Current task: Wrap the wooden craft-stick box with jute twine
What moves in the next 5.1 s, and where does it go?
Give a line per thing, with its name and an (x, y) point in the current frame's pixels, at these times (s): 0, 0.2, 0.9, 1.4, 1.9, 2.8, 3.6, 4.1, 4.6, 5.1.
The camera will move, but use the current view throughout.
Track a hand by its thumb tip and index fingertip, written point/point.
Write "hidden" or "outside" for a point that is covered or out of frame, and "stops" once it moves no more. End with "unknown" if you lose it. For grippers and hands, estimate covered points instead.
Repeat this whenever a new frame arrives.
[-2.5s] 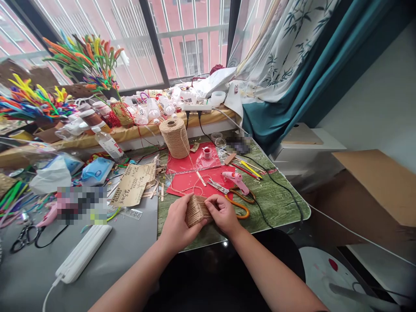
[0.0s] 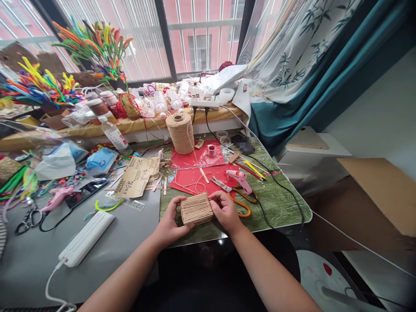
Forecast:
twine-wrapped craft-stick box: (196, 210) (194, 210) (198, 208) (197, 208) (194, 208) (198, 206) (195, 211) (194, 212) (191, 212) (188, 213)
left hand: (191, 223)/(185, 199) (189, 223)/(182, 198) (206, 221)/(201, 189) (197, 219)/(191, 193) (191, 220)/(182, 200) (205, 217)/(201, 192) (189, 223)/(184, 197) (189, 227)/(181, 194) (188, 224)/(180, 199) (184, 223)/(177, 202)
right hand: (211, 201)/(210, 199) (210, 202)/(210, 204) (207, 200)/(208, 203) (208, 202)/(207, 202) (210, 201)/(208, 202) (209, 200)/(207, 202) (209, 204)/(206, 204) stops

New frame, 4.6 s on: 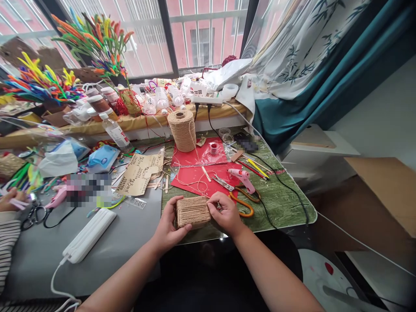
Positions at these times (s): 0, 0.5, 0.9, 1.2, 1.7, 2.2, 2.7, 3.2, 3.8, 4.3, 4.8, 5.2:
twine-wrapped craft-stick box: (193, 211) (190, 212) (193, 210) (197, 209) (197, 210) (196, 209) (198, 206) (198, 206) (201, 207) (201, 208) (202, 207) (198, 205)
jute twine strand: (206, 194) (204, 195) (205, 193) (207, 192) (206, 191) (205, 190) (207, 194) (210, 202) (213, 201) (212, 200) (215, 200) (208, 196)
left hand: (190, 224)/(182, 198) (186, 222)/(179, 201) (191, 220)/(189, 197) (195, 221)/(193, 203) (190, 224)/(181, 203) (189, 222)/(184, 198) (206, 219)/(204, 191) (203, 218)/(197, 190) (207, 219)/(201, 192) (205, 221)/(200, 192) (209, 218)/(205, 191) (204, 217)/(198, 190)
right hand: (210, 204)/(208, 206) (207, 204)/(205, 205) (209, 203)/(207, 204) (212, 201)/(211, 202) (215, 202)/(213, 203) (214, 203)/(213, 205) (212, 204)/(210, 203) (216, 209)/(214, 205) (219, 202)/(217, 201) (218, 202)/(216, 201) (222, 200)/(220, 200) (215, 200)/(213, 200)

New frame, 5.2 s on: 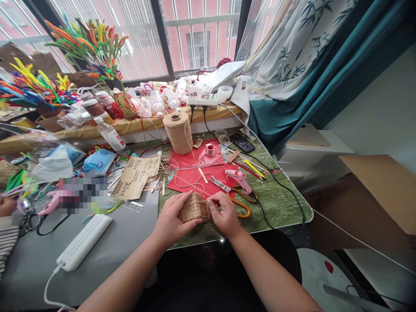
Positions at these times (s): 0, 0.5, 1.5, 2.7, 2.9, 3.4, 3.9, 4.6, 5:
twine-wrapped craft-stick box: (194, 208) (190, 214) (199, 215) (198, 214) (199, 214) (204, 212) (197, 213) (194, 215) (194, 217)
left hand: (200, 219)/(194, 193) (185, 229)/(174, 204) (207, 227)/(201, 196) (196, 231)/(185, 205) (197, 231)/(186, 205) (209, 222)/(205, 195) (194, 228)/(186, 200) (192, 230)/(186, 203) (197, 229)/(186, 206)

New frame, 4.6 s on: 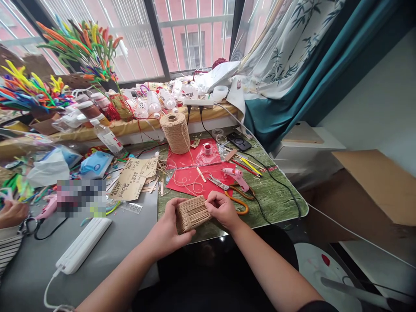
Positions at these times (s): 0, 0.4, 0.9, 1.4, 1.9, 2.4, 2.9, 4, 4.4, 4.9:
twine-wrapped craft-stick box: (194, 213) (193, 216) (202, 214) (199, 210) (194, 213) (194, 213) (195, 208) (170, 197) (163, 200) (172, 199)
jute twine strand: (203, 193) (203, 194) (204, 196) (204, 197) (204, 196) (204, 195) (204, 192) (173, 185) (167, 190) (184, 188)
left hand: (192, 229)/(185, 202) (197, 227)/(185, 205) (211, 224)/(203, 194) (208, 221)/(202, 198) (194, 225)/(184, 201) (191, 225)/(184, 200) (201, 221)/(195, 193) (173, 212)/(171, 189) (171, 211)/(170, 188) (171, 209)/(170, 189)
right hand: (206, 204)/(209, 206) (206, 204)/(210, 205) (206, 206)/(210, 206) (205, 205)/(208, 206) (206, 204)/(209, 207) (206, 205)/(209, 205) (207, 202)/(210, 203) (178, 195)/(176, 197) (172, 200)/(171, 203) (187, 197)/(189, 198)

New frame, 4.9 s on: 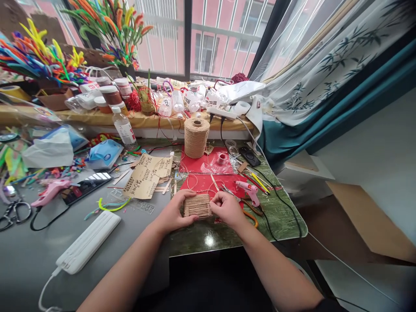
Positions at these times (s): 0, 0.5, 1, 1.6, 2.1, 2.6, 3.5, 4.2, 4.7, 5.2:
twine-wrapped craft-stick box: (197, 206) (203, 202) (200, 201) (192, 199) (204, 190) (209, 178) (207, 193) (197, 195) (195, 199) (195, 198)
jute twine strand: (209, 197) (211, 196) (207, 193) (197, 189) (210, 181) (217, 170) (212, 186) (204, 186) (198, 191) (203, 189)
left hand: (196, 217)/(196, 196) (212, 216)/(208, 192) (202, 213)/(195, 190) (193, 210)/(190, 183) (208, 202)/(205, 180) (218, 192)/(212, 165) (213, 205)/(209, 187) (203, 204)/(191, 185) (203, 210)/(193, 186) (202, 208)/(197, 188)
right hand: (211, 206)/(214, 207) (212, 202)/(214, 204) (207, 201)/(210, 202) (199, 197)/(200, 197) (211, 189)/(212, 189) (218, 178)/(220, 178) (212, 189)/(214, 191) (206, 192)/(207, 194) (201, 198)/(201, 200) (205, 196)/(206, 197)

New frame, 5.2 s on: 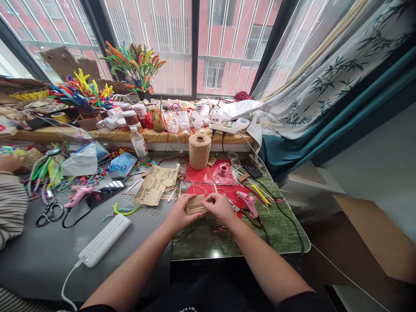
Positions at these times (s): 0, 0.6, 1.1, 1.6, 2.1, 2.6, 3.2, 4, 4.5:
twine-wrapped craft-stick box: (196, 205) (196, 207) (199, 205) (203, 206) (202, 205) (198, 210) (204, 207) (199, 210) (196, 209)
jute twine strand: (203, 198) (204, 198) (205, 198) (206, 199) (210, 199) (206, 201) (211, 202) (206, 204) (199, 206)
left hand: (201, 215)/(198, 197) (194, 219)/(198, 197) (203, 217)/(201, 199) (208, 214)/(204, 198) (205, 213)/(197, 196) (199, 217)/(196, 198) (208, 218)/(206, 200) (198, 221)/(193, 201) (201, 221)/(199, 198)
right hand: (204, 204)/(205, 205) (204, 203)/(206, 204) (206, 203)/(208, 203) (206, 201)/(208, 204) (209, 202)/(210, 205) (207, 206)/(210, 209) (211, 205)/(213, 207) (208, 208)/(210, 212) (201, 209)/(203, 212)

